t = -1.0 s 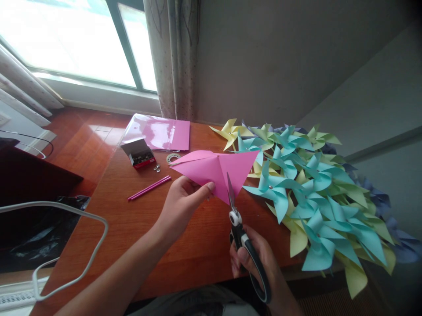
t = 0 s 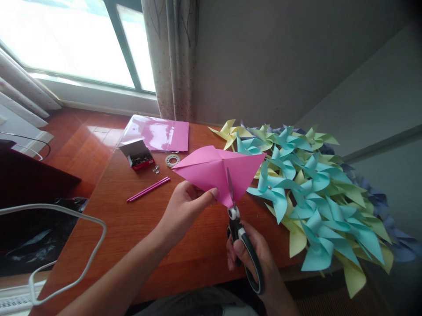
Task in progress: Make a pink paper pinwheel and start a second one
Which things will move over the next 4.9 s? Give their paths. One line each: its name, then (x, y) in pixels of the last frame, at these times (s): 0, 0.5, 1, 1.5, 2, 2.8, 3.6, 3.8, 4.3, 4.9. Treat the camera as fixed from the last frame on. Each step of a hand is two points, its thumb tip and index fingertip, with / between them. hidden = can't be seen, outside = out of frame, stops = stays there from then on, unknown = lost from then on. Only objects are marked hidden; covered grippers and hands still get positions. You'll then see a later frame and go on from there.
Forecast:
pink paper square: (221, 170) (221, 170) (220, 170) (220, 171) (222, 171) (222, 173) (196, 166) (197, 168) (201, 170) (202, 171)
black and white scissors: (237, 229) (237, 229) (237, 228) (237, 228) (237, 226) (238, 227) (246, 213) (240, 211) (238, 197) (239, 195)
left hand: (222, 191)/(217, 193) (222, 190)/(217, 193) (222, 189)/(217, 191) (222, 189)/(217, 191) (222, 191)/(218, 194) (224, 198)/(219, 193) (199, 173)/(196, 173) (200, 175)/(198, 175) (206, 178)/(202, 180) (206, 178)/(202, 180)
right hand: (233, 240)/(233, 240) (232, 240)/(232, 241) (231, 239)/(233, 242) (232, 240)/(232, 241) (230, 237)/(233, 241) (230, 236)/(234, 239) (248, 232)/(249, 226) (245, 224)/(246, 218) (241, 210)/(244, 206) (242, 208)/(246, 202)

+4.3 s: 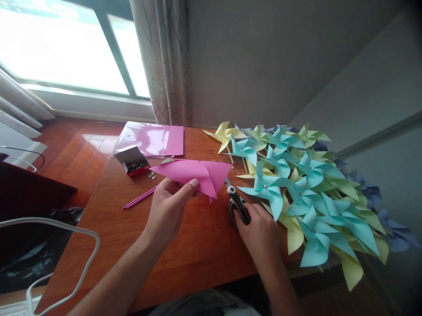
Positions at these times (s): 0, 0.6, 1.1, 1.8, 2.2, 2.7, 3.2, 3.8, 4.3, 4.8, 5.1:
pink paper square: (194, 174) (195, 174) (215, 185) (220, 198) (217, 204) (210, 210) (204, 216) (201, 225) stops
left hand: (200, 181)/(196, 183) (200, 182)/(197, 183) (212, 192)/(210, 189) (209, 257)/(204, 264) (201, 208)/(201, 202) (208, 180)/(200, 168) (209, 185)/(207, 187) (211, 192)/(213, 195) stops
right hand: (238, 211)/(241, 207) (240, 209)/(243, 202) (248, 192)/(231, 191) (243, 191)/(241, 186) (237, 199)/(235, 192) (231, 204)/(229, 198) (246, 186)/(234, 192) (214, 188)/(212, 188) (215, 187)/(213, 185) (215, 190)/(212, 189) (215, 189)/(214, 190)

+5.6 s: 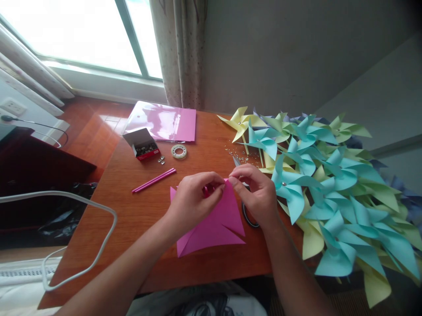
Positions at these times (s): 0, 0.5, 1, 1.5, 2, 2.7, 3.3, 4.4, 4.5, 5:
right hand: (230, 180)/(229, 179) (229, 184)/(223, 182) (227, 186)/(221, 186) (228, 180)/(227, 180) (228, 181)/(227, 182) (228, 183)/(226, 183) (228, 183)/(226, 183) (228, 185)/(226, 184) (228, 185)/(226, 185) (227, 183)/(225, 182)

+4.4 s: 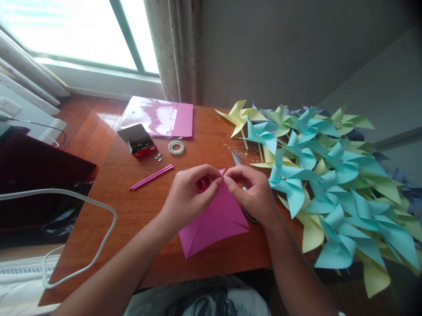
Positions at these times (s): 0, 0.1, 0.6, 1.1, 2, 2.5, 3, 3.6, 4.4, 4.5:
pink paper square: (212, 218) (212, 218) (210, 217) (214, 216) (210, 209) (209, 209) (209, 209) (213, 215) stops
left hand: (221, 181)/(220, 185) (220, 180)/(221, 185) (221, 178)/(220, 182) (219, 180)/(219, 183) (216, 174)/(215, 177) (215, 174)/(215, 176) (217, 173)/(217, 176) (223, 179)/(224, 182) (223, 181)/(223, 185) (222, 181)/(222, 185)
right hand: (225, 180)/(224, 180) (225, 180)/(223, 181) (225, 179)/(222, 178) (225, 179)/(224, 180) (225, 179)/(219, 176) (222, 183)/(212, 174) (222, 184)/(215, 177) (228, 177)/(227, 179) (226, 178)/(227, 182) (229, 175)/(227, 177)

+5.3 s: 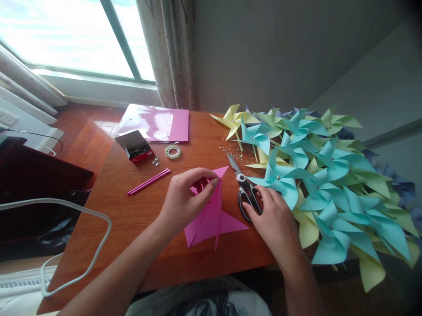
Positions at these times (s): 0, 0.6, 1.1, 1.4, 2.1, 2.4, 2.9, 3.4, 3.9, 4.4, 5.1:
black and white scissors: (245, 186) (244, 186) (244, 185) (246, 186) (244, 199) (244, 200) (244, 200) (244, 201) (255, 186) (246, 188) (242, 188)
left hand: (217, 182)/(218, 185) (217, 182)/(217, 185) (217, 182)/(217, 185) (217, 182)/(217, 185) (218, 185)/(225, 184) (216, 186)/(226, 185) (216, 186)/(227, 188) (217, 186)/(227, 187) (219, 183)/(220, 187) (220, 183)/(213, 187) (216, 179)/(210, 185)
right hand: (246, 202)/(253, 188) (247, 200)/(256, 188) (247, 200)/(252, 194) (248, 202)/(250, 198) (244, 216)/(251, 202) (247, 215)/(254, 201) (247, 216)/(254, 201) (248, 215)/(255, 202) (254, 201)/(250, 204) (243, 206)/(248, 198) (246, 203)/(252, 193)

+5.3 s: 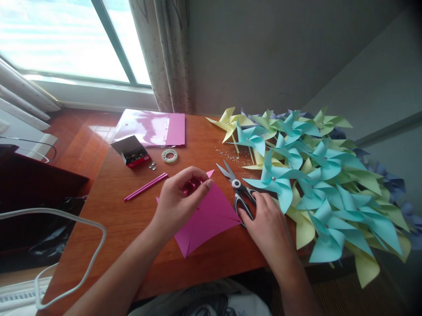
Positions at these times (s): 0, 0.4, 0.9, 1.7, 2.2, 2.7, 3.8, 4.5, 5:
pink paper square: (204, 216) (203, 216) (203, 216) (203, 217) (204, 219) (206, 219) (221, 194) (216, 203) (201, 204)
left hand: (213, 183)/(208, 187) (213, 183)/(207, 186) (214, 182)/(208, 186) (215, 183)/(209, 185) (212, 184)/(212, 185) (212, 181)/(209, 186) (203, 169)/(204, 166) (202, 171)/(195, 165) (200, 171)/(198, 171)
right hand: (243, 206)/(249, 194) (243, 206)/(249, 194) (244, 207)/(250, 195) (217, 188)/(213, 184) (217, 188)/(215, 186) (217, 190)/(214, 190) (249, 187)/(249, 184) (243, 197)/(243, 194) (243, 208)/(243, 215)

